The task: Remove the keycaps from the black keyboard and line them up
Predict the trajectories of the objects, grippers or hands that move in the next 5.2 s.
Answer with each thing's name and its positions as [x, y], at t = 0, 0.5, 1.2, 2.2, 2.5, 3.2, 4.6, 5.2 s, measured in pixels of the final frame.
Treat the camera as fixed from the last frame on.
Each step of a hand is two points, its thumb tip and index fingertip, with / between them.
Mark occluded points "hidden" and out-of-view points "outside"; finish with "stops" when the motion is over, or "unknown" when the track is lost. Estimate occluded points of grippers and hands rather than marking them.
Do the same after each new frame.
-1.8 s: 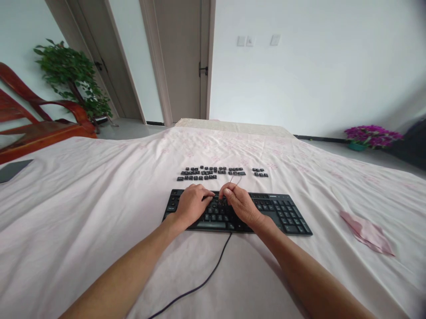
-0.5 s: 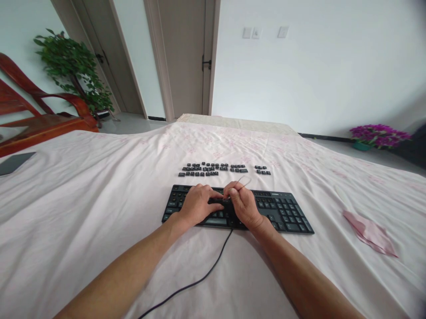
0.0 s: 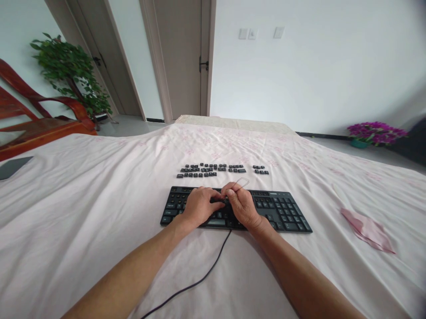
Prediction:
black keycap: hidden [215, 194] [213, 192] [214, 178] [223, 171] [219, 171] stops
left hand: [224, 205]/[222, 200] [218, 198]/[217, 195] [214, 195]/[215, 192] [217, 183]/[216, 180] [224, 176]/[223, 173] [221, 175]/[220, 172] [225, 201]/[224, 202] [227, 201]/[224, 202]

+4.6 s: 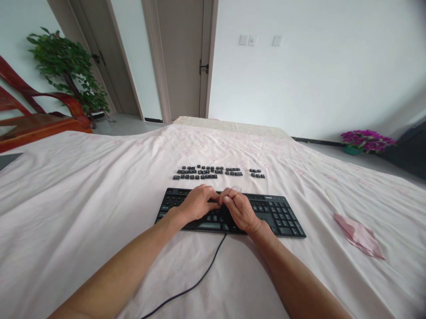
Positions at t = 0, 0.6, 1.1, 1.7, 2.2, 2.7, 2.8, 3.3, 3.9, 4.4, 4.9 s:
wire keycap puller: [228, 196] [228, 196] [232, 194] [238, 189] [249, 188] [254, 185] stops
black keycap: hidden hidden hidden hidden [223, 195] [220, 196] [219, 194] [217, 193] [224, 175] stops
left hand: [221, 204]/[220, 205] [223, 204]/[220, 206] [224, 207]/[222, 204] [224, 205]/[224, 199] [223, 201]/[223, 196] [220, 200]/[219, 198] [218, 198]/[217, 196] [216, 197]/[215, 195] [224, 178]/[223, 176] stops
right hand: [225, 196]/[221, 204] [224, 197]/[221, 205] [228, 193]/[223, 202] [233, 187]/[228, 194] [247, 182]/[238, 187] [254, 179]/[243, 185] stops

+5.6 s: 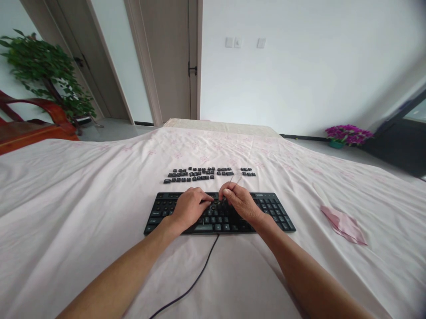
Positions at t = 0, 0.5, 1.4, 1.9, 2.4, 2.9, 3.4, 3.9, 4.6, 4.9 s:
wire keycap puller: [230, 190] [222, 195] [226, 194] [224, 195] [225, 192] [226, 192] [232, 189] [240, 187] [250, 184] [250, 183]
black keycap: hidden hidden hidden hidden hidden hidden hidden [223, 194] [218, 190] [215, 182]
left hand: [210, 202]/[213, 201] [213, 204]/[214, 205] [215, 206]/[217, 204] [218, 207]/[217, 204] [217, 205]/[219, 206] [220, 205]/[219, 206] [223, 206]/[222, 202] [220, 205]/[225, 191] [217, 195]/[219, 190] [215, 185]/[217, 181]
right hand: [223, 189]/[221, 197] [216, 197]/[216, 206] [220, 196]/[219, 207] [220, 194]/[218, 204] [221, 193]/[219, 203] [221, 193]/[220, 203] [228, 188]/[224, 198] [235, 183]/[230, 190] [249, 178]/[240, 185] [249, 178]/[240, 185]

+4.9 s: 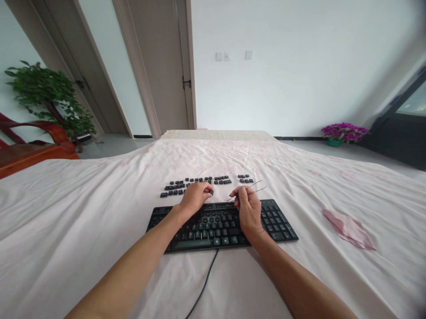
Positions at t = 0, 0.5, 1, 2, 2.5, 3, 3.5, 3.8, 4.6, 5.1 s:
wire keycap puller: [245, 192] [245, 193] [245, 193] [234, 196] [226, 204] [230, 204] [235, 201] [236, 201] [246, 193] [246, 194]
black keycap: [211, 192] [215, 184] stops
black keycap: hidden hidden hidden hidden hidden hidden hidden hidden [212, 208] [210, 198]
left hand: [211, 196]/[214, 191] [214, 187]/[215, 183] [215, 189]/[215, 185] [215, 211]/[217, 208] [217, 216]/[218, 213] [224, 221]/[221, 216] [225, 220]/[223, 212] [224, 219]/[223, 212] [215, 211]/[213, 206] [211, 201]/[212, 197]
right hand: [243, 187]/[235, 194] [242, 187]/[235, 194] [241, 187]/[234, 195] [227, 199]/[224, 206] [220, 208]/[218, 216] [222, 207]/[222, 215] [229, 200]/[227, 211] [229, 200]/[226, 209] [243, 189]/[237, 197] [241, 188]/[236, 197]

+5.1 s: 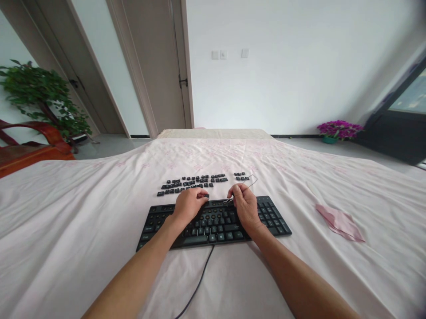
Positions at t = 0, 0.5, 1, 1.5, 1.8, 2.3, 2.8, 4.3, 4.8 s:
wire keycap puller: [240, 191] [241, 190] [242, 190] [242, 190] [243, 191] [243, 190] [237, 191] [231, 205] [238, 200]
black keycap: [206, 196] [204, 192] [204, 191] [213, 184] stops
left hand: [207, 198]/[208, 194] [204, 195]/[205, 191] [203, 194]/[204, 192] [213, 187]/[213, 185] [217, 185]/[216, 183] [217, 186]/[216, 183] [214, 194]/[215, 192] [227, 211]/[224, 214] [227, 216]/[227, 211]
right hand: [236, 185]/[231, 194] [236, 185]/[231, 195] [236, 185]/[232, 195] [236, 185]/[232, 194] [237, 185]/[232, 195] [237, 185]/[232, 195] [233, 185]/[228, 194] [227, 201]/[226, 213] [232, 197]/[228, 209]

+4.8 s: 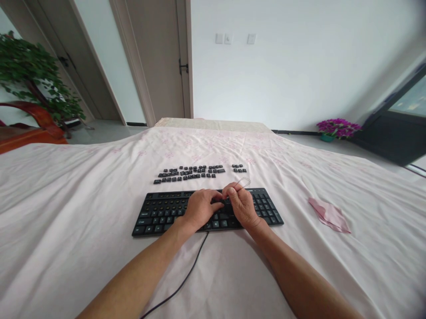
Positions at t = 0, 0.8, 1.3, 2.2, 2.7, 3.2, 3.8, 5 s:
wire keycap puller: [235, 190] [244, 185] [246, 184] [246, 184] [246, 183] [244, 184] [242, 191] [233, 198]
black keycap: hidden [214, 195] [214, 188] [219, 174] stops
left hand: [223, 205]/[223, 200] [215, 200]/[215, 196] [214, 191]/[214, 187] [219, 175]/[219, 173] [221, 176]/[220, 173] [219, 186]/[220, 185] [218, 208]/[220, 206] [227, 204]/[222, 207]
right hand: [230, 186]/[225, 198] [240, 179]/[234, 190] [243, 178]/[235, 188] [243, 178]/[235, 189] [243, 178]/[235, 189] [243, 178]/[235, 190] [239, 188]/[235, 203] [228, 197]/[229, 210]

